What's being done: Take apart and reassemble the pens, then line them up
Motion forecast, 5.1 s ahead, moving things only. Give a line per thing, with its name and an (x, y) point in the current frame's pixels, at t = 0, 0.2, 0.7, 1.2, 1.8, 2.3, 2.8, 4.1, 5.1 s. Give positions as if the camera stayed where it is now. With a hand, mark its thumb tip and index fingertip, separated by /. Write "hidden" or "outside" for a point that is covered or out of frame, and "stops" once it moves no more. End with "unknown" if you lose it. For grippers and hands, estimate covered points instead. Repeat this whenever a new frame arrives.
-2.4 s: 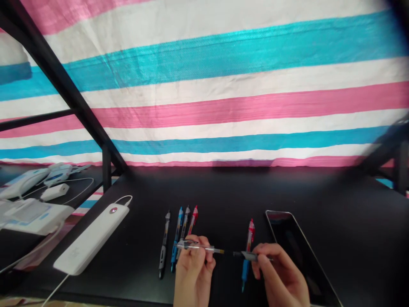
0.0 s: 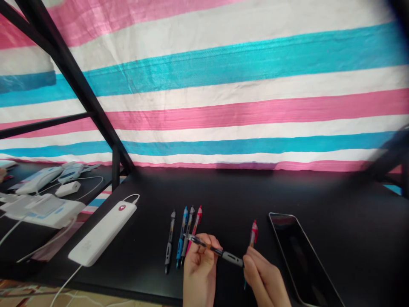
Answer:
clear pen with gray grip: (219, 252) (219, 251) (215, 256) (219, 267) (216, 267) (208, 259) (205, 233) (217, 221) (215, 229)
red pen with blue grip: (251, 246) (251, 246) (251, 246) (251, 246) (251, 246) (251, 246) (251, 246) (252, 256) (257, 246)
left hand: (212, 247)/(211, 247) (212, 247)/(211, 245) (210, 239)/(197, 211) (219, 252)/(208, 227) (216, 249)/(207, 223) (212, 240)/(203, 211) (209, 222)/(209, 201) (239, 250)/(255, 252) (209, 242)/(220, 239)

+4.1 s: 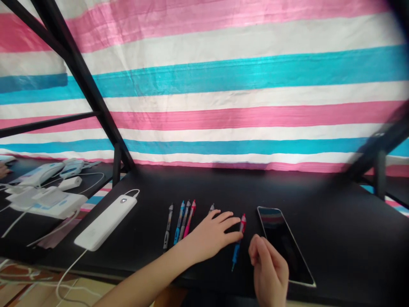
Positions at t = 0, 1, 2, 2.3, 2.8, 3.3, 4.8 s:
clear pen with gray grip: (210, 213) (208, 218) (198, 217) stops
red pen with blue grip: (239, 240) (244, 232) (230, 237) (229, 240) (230, 246) (216, 235) (216, 234)
left hand: (229, 237)/(243, 239) (202, 230)/(213, 228) (222, 235)/(220, 223) (223, 236)/(221, 234) (226, 238)/(222, 236) (208, 230)/(205, 228) (210, 233)/(202, 227)
right hand: (258, 238)/(254, 263) (272, 239)/(269, 266) (257, 237)/(255, 259) (252, 235)/(254, 263) (253, 244)/(249, 269) (234, 243)/(232, 241) (241, 235)/(238, 247)

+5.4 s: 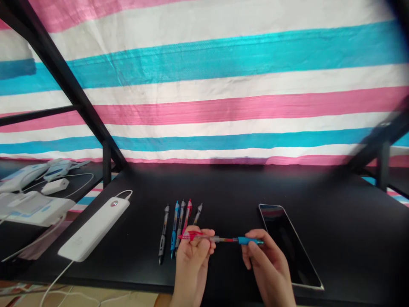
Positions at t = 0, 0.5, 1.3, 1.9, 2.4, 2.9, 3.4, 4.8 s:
red pen with blue grip: (221, 240) (222, 242) (217, 242) (219, 246) (215, 240) (216, 242) (211, 237) (209, 242)
left hand: (206, 239)/(199, 231) (203, 238)/(197, 233) (209, 240)/(203, 238) (212, 242)/(205, 233) (208, 236)/(202, 231) (210, 239)/(203, 232) (203, 236)/(199, 231) (202, 235)/(197, 229)
right hand: (250, 240)/(247, 238) (258, 241)/(256, 240) (238, 245)/(239, 245) (237, 243)/(238, 267) (235, 243)/(231, 252) (238, 245)/(229, 244) (234, 244)/(230, 244) (224, 254)/(231, 270)

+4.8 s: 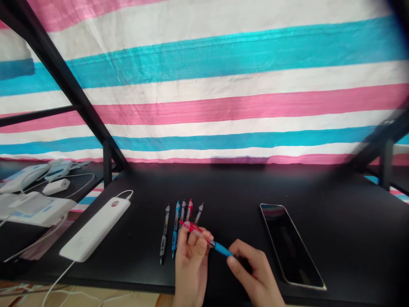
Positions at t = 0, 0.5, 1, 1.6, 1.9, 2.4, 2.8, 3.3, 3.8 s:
clear pen with gray grip: (197, 219) (197, 219) (197, 219) (197, 219) (197, 219) (197, 219) (197, 219) (197, 219) (213, 243)
red pen with blue grip: (210, 242) (211, 242) (215, 249) (217, 248) (211, 242) (208, 221) (200, 223) (198, 225) (219, 233)
clear pen with black grip: (164, 234) (164, 234) (164, 234) (164, 234) (164, 234) (164, 234) (164, 234) (160, 240) (194, 245)
blue pen: (175, 229) (175, 229) (175, 229) (175, 229) (175, 229) (175, 229) (175, 229) (175, 229) (199, 243)
clear pen with gray grip: (181, 218) (181, 218) (181, 218) (181, 218) (181, 218) (181, 218) (181, 218) (181, 218) (205, 235)
red pen with pink grip: (188, 218) (188, 218) (188, 218) (188, 218) (188, 218) (188, 218) (188, 218) (188, 218) (208, 244)
left hand: (203, 236)/(198, 229) (203, 234)/(183, 218) (205, 233)/(192, 223) (208, 232)/(194, 217) (204, 222)/(195, 206) (208, 207)/(203, 187) (204, 214)/(210, 197) (170, 271)/(186, 220) (210, 292)/(233, 243)
right hand: (225, 254)/(232, 270) (242, 246)/(235, 267) (250, 240)/(237, 246) (249, 240)/(237, 248) (249, 240)/(236, 249) (244, 240)/(235, 251) (243, 241)/(235, 252) (240, 241)/(233, 254) (247, 241)/(238, 250)

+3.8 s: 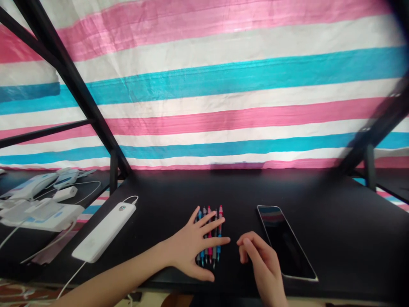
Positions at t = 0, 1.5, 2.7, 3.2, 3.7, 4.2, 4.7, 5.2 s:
clear pen with gray grip: (215, 234) (231, 231) (233, 226) (235, 229) stops
red pen with blue grip: (220, 232) (236, 237) (237, 234) (242, 236) stops
clear pen with black grip: (199, 235) (212, 225) stops
blue pen: (203, 233) (218, 224) stops
clear pen with gray grip: (207, 233) (222, 231) stops
red pen with pink grip: (210, 233) (226, 227) (226, 226) (227, 231) (227, 232) stops
left hand: (213, 288)/(233, 241) (224, 280)/(225, 232) (229, 282)/(231, 247) (225, 270)/(232, 251) (232, 276)/(236, 253) (230, 263)/(239, 254) stops
right hand: (245, 237)/(238, 247) (229, 257)/(226, 231) (233, 251)/(229, 232) (237, 251)/(234, 235) (241, 251)/(237, 236) (242, 250)/(238, 235) stops

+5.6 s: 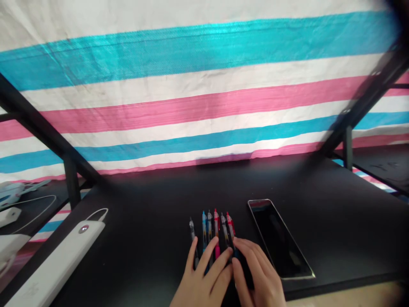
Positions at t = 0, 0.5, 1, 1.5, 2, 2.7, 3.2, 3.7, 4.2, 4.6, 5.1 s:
left hand: (225, 278)/(234, 264) (225, 279)/(232, 266) (225, 279)/(232, 263) (236, 292)/(240, 286) (203, 263)/(201, 242) (218, 278)/(221, 255) (235, 294)/(234, 272) (235, 286)/(234, 278) (228, 279)/(231, 274) (228, 285)/(232, 282) (230, 285)/(235, 280)
right hand: (238, 259)/(232, 244) (238, 259)/(232, 246) (236, 260)/(230, 246) (236, 261)/(231, 246) (228, 259)/(228, 237) (229, 257)/(229, 237) (235, 257)/(231, 241) stops

